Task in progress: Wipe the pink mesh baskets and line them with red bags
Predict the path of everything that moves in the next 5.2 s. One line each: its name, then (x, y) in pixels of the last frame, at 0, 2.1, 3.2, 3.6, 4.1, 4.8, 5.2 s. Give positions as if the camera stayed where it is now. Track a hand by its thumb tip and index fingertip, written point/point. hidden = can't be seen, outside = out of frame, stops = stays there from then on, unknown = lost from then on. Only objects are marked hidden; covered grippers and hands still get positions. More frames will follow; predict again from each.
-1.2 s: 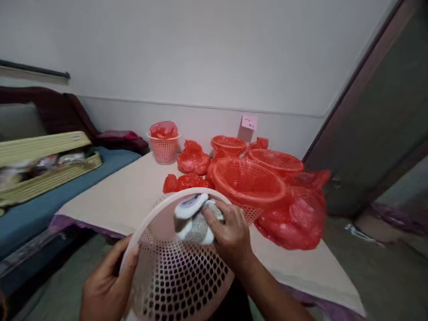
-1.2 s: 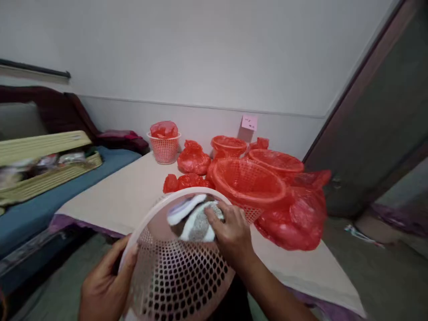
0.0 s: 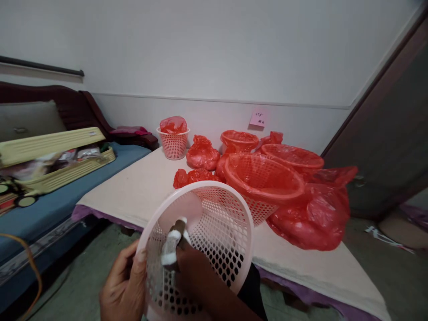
pink mesh basket: (196, 250) (204, 249) (201, 251) (196, 244) (192, 244) (186, 247) (192, 251)
brown and white striped cloth: (174, 244) (181, 236) (176, 228) (163, 259) (170, 271) (167, 245) (173, 244)
left hand: (146, 245)/(145, 241) (159, 250)/(155, 242) (155, 261)/(150, 253) (144, 244)/(141, 241) (143, 229)/(141, 227) (137, 243)/(136, 239) (144, 243)/(143, 236)
right hand: (175, 274)/(166, 262) (175, 241)/(176, 239) (177, 236)/(173, 232) (160, 292)/(154, 283) (176, 291)/(177, 286) (173, 268)/(171, 260) (179, 274)/(178, 266)

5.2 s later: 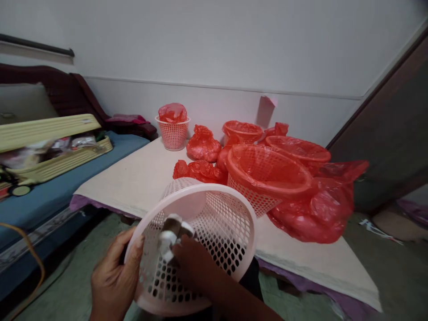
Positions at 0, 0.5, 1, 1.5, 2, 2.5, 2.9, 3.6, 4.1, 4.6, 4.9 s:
pink mesh basket: (193, 246) (192, 236) (190, 244) (192, 241) (192, 226) (197, 238) (192, 232) (189, 236) (193, 232) (197, 219) (194, 231)
brown and white striped cloth: (173, 236) (168, 256) (183, 231) (174, 248) (162, 248) (195, 215) (175, 253) (164, 246) (175, 247) (169, 233) (175, 242)
left hand: (142, 238)/(142, 229) (149, 221)/(147, 216) (139, 238)/(138, 229) (145, 228)/(146, 220) (145, 224)/(143, 217) (152, 236)/(155, 223) (147, 216)/(149, 206) (140, 226)/(142, 212) (152, 207)/(154, 196) (154, 223)/(154, 213) (146, 224)/(149, 210)
right hand: (179, 266)/(178, 258) (168, 289)/(167, 271) (190, 246)/(189, 246) (180, 283)/(180, 264) (155, 293)/(157, 256) (199, 228)/(199, 226) (181, 285)/(180, 268) (168, 274)/(167, 258) (178, 287)/(178, 266) (158, 285)/(160, 243) (184, 274)/(179, 261)

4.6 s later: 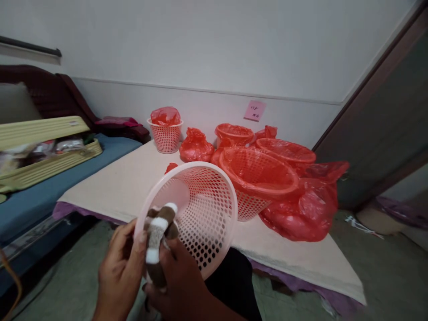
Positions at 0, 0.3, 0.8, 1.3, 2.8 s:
pink mesh basket: (187, 223) (184, 236) (191, 240) (189, 233) (173, 248)
brown and white striped cloth: (159, 239) (166, 249) (197, 219) (164, 247) hidden
left hand: (142, 230)/(142, 219) (133, 231)/(137, 216) (150, 231)/(153, 215) (149, 216)/(150, 208) (133, 226)/(135, 212)
right hand: (146, 295)/(150, 250) (175, 281)/(170, 268) (199, 232)/(199, 230) (151, 301)/(152, 263) unknown

